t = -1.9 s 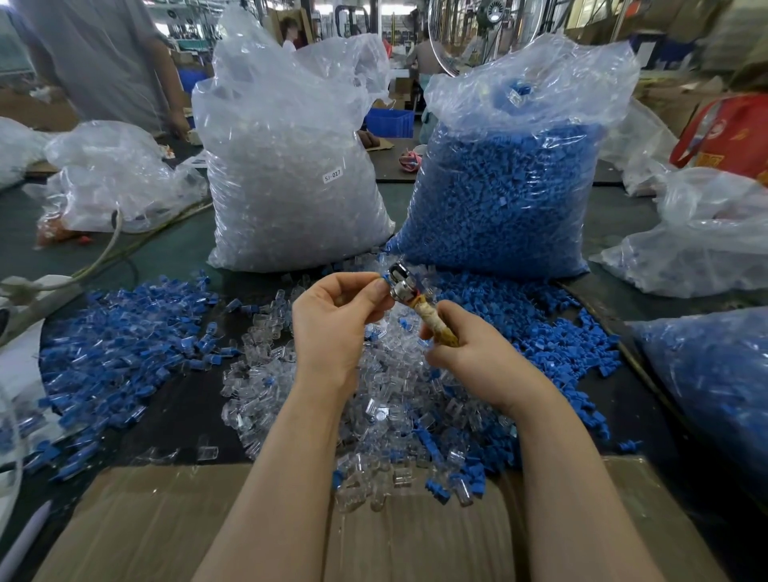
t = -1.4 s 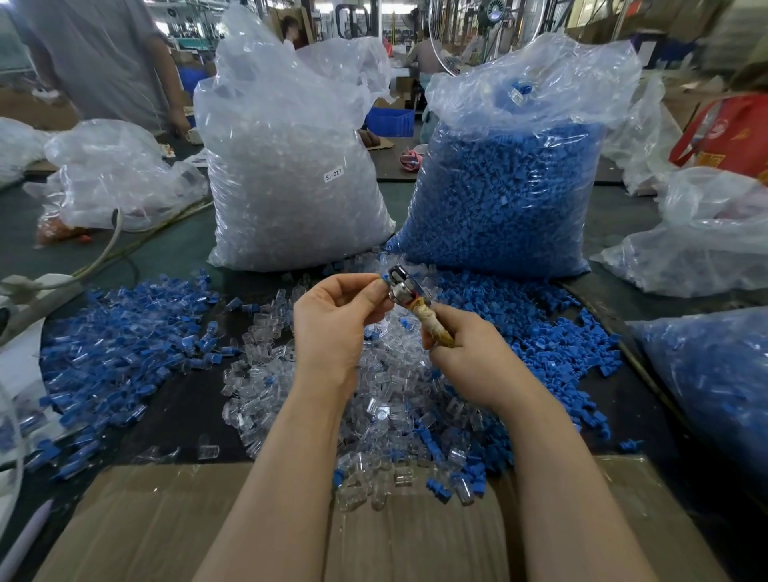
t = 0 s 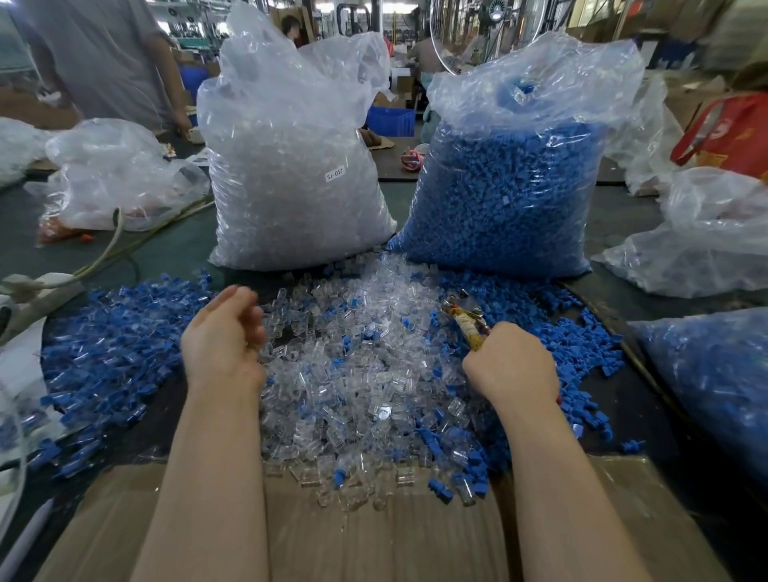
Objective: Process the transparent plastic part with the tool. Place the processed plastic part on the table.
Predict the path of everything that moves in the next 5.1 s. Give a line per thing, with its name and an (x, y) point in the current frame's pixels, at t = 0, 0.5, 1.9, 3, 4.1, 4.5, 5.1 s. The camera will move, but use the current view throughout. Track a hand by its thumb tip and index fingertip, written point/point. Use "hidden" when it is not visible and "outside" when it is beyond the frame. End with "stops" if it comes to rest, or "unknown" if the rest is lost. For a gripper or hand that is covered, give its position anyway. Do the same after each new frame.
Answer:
pliers with taped handle: (466, 323) (464, 328) (465, 276) (452, 266) (444, 278) (450, 265) (440, 273)
small clear and blue plastic part: hidden hidden (384, 299) (422, 297) (402, 283) (413, 289) (414, 289)
left hand: (251, 295)/(243, 288) (323, 344)/(327, 341) (381, 296)/(384, 305) (415, 302)/(416, 297) (397, 285)/(398, 283) (408, 288)/(406, 289) (405, 289)/(406, 286)
right hand: (480, 357)/(491, 358) (477, 362)/(487, 361) (450, 305)/(457, 315) (435, 297)/(442, 304) (427, 319)/(428, 312) (427, 291)/(432, 306) (419, 303)/(424, 311)

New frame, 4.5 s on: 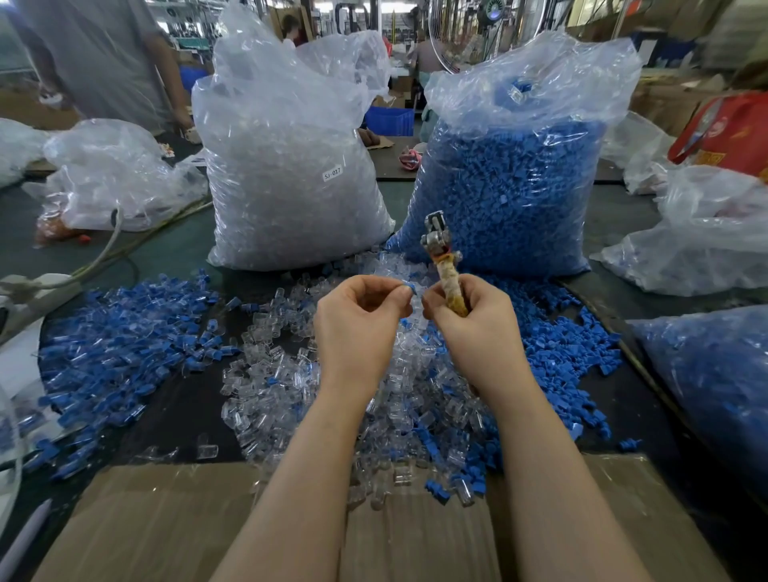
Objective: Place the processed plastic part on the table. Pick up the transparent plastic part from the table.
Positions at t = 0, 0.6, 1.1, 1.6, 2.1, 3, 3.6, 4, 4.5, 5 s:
pliers with taped handle: (446, 265) (437, 273) (420, 301) (418, 303) (446, 302) (462, 325) (460, 327) (477, 318) (482, 326) (468, 303)
small clear and blue plastic part: (410, 289) (411, 289) (388, 273) (386, 274) (245, 285) hidden hidden hidden hidden hidden
small clear and blue plastic part: hidden hidden hidden hidden hidden hidden hidden (352, 317) (365, 313) (380, 311)
left hand: (405, 289)/(403, 289) (402, 289)/(402, 287) (380, 276)/(382, 274) (377, 277)/(379, 275) (250, 293)/(251, 292) (313, 347)/(315, 332) (340, 331)/(333, 331) (357, 320)/(354, 311) (367, 304)/(360, 316) (378, 313)/(375, 312)
right hand: (424, 291)/(429, 306) (416, 303)/(421, 311) (411, 343)/(419, 337) (426, 344)/(422, 341) (446, 327)/(453, 335) (474, 357)/(484, 356) (471, 353)/(487, 352) (484, 349)/(503, 344) (491, 352)/(508, 351) (473, 334)/(485, 332)

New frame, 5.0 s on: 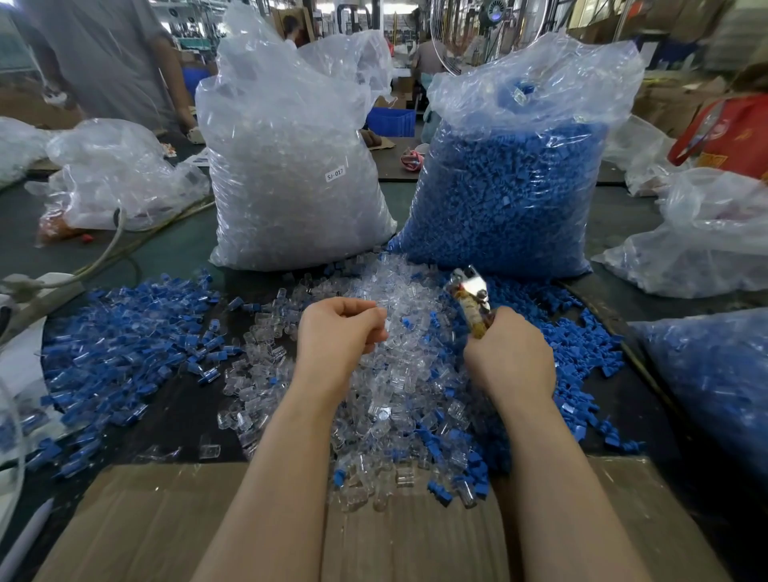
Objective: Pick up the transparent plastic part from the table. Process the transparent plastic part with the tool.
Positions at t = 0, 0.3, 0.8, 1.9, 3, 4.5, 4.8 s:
pliers with taped handle: (470, 304) (460, 280) (446, 274) (446, 266) (425, 309) (485, 317) (485, 328)
small clear and blue plastic part: (383, 311) (412, 314) (418, 312) (418, 298) (394, 289) hidden hidden
left hand: (381, 313)/(378, 312) (409, 320)/(412, 314) (417, 317)/(419, 310) (419, 308)/(413, 297) (388, 295)/(392, 288) (191, 328)/(187, 322) (296, 308)/(298, 297)
right hand: (476, 335)/(488, 333) (438, 310)/(446, 314) (425, 308)/(436, 308) (426, 300)/(435, 294) (423, 354)/(423, 342) (483, 350)/(507, 350) (486, 360)/(505, 357)

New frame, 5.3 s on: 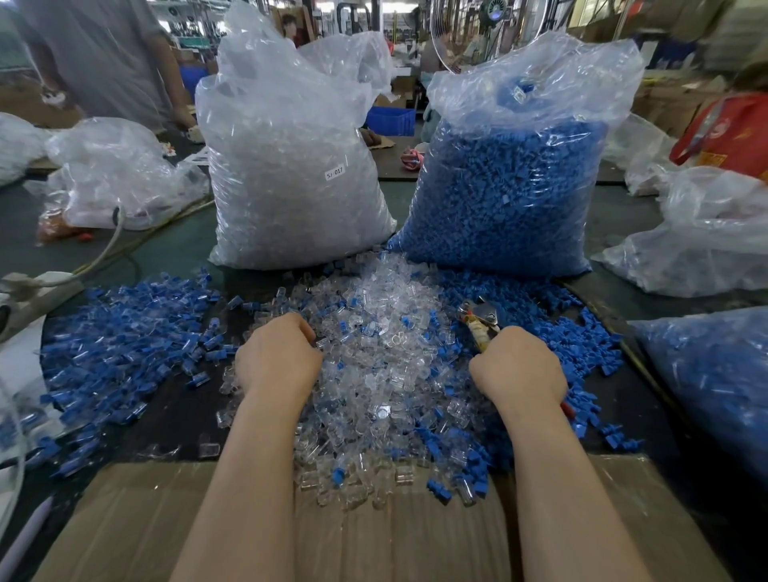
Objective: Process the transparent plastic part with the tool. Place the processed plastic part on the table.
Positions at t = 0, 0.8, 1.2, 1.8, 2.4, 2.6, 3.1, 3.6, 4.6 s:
pliers with taped handle: (478, 326) (466, 278) (450, 273) (448, 273) (450, 272) (439, 268) (449, 268) (434, 303) (424, 312)
small clear and blue plastic part: hidden (399, 303) (406, 298) (421, 299) (412, 292) (415, 291) (419, 291) (396, 282) (393, 285)
left hand: (307, 347)/(309, 331) (404, 310)/(397, 296) (408, 301)/(405, 292) (421, 306)/(418, 294) (409, 297)/(407, 292) (414, 298)/(413, 292) (419, 296)/(416, 291) (392, 287)/(393, 282) (389, 290)/(390, 285)
right hand: (485, 360)/(495, 365) (444, 313)/(454, 317) (425, 304)/(434, 311) (424, 306)/(425, 307) (427, 297)/(426, 308) (419, 291)/(424, 304) (423, 291)/(422, 305) (416, 340)/(424, 337) (427, 346)/(424, 346)

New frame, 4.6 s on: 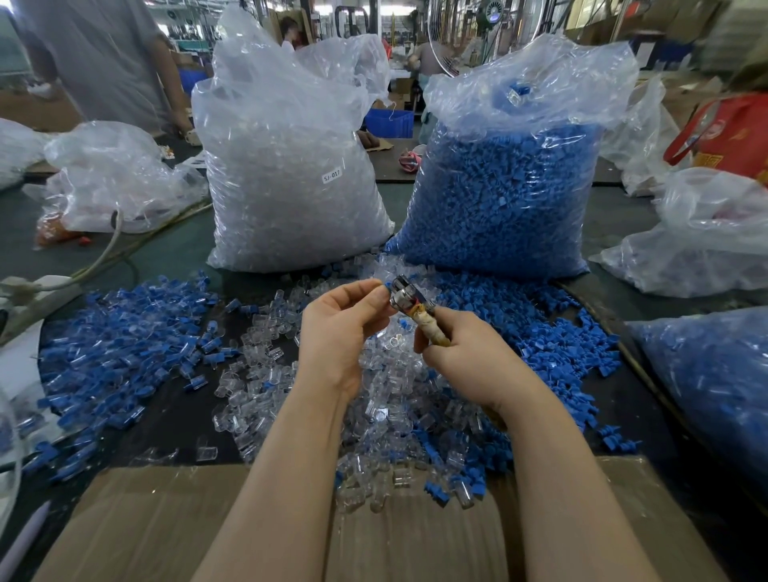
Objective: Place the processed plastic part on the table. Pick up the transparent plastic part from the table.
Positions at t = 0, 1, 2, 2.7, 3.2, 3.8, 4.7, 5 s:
pliers with taped handle: (420, 314) (486, 322) (477, 334) (475, 311) (441, 293) (451, 282) (463, 277) (461, 276)
left hand: (386, 293)/(386, 288) (210, 309)/(209, 304) (320, 345)/(327, 348) (395, 323)/(400, 331) (415, 305)/(424, 301) (412, 352)/(398, 329) (402, 295)/(400, 299) (402, 309)/(401, 292)
right hand: (423, 349)/(420, 349) (490, 351)/(508, 348) (483, 358)/(497, 352) (469, 330)/(484, 337) (422, 316)/(429, 314) (431, 307)/(436, 308) (434, 298)/(442, 307) (432, 297)/(437, 304)

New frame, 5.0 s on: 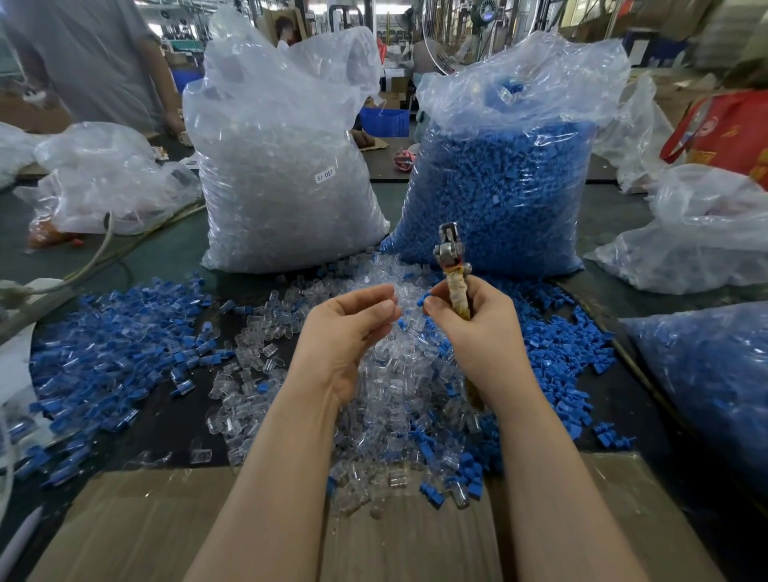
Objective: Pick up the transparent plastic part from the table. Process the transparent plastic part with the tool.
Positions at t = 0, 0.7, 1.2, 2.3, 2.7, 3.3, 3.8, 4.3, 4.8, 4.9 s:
pliers with taped handle: (455, 275) (454, 272) (454, 271) (437, 306) (433, 311) (431, 314) (452, 308) (477, 322) (468, 335) (469, 335)
small clear and blue plastic part: (397, 301) (415, 293) (420, 285) (397, 284) (401, 285) (398, 287) (239, 291) hidden hidden hidden
left hand: (396, 309)/(395, 292) (417, 303)/(405, 296) (421, 296)/(415, 291) (391, 290)/(391, 288) (393, 291)/(395, 289) (393, 290)/(393, 288) (250, 298)/(247, 296) (191, 335)/(192, 319) (301, 355)/(302, 343) (303, 356)/(306, 347)
right hand: (426, 296)/(431, 304) (422, 294)/(428, 298) (425, 288)/(432, 293) (425, 340)/(418, 329) (427, 345)/(418, 334) (436, 344)/(424, 341) (450, 329)/(458, 334) (484, 351)/(492, 351) (474, 358)/(488, 358) (477, 358)/(489, 359)

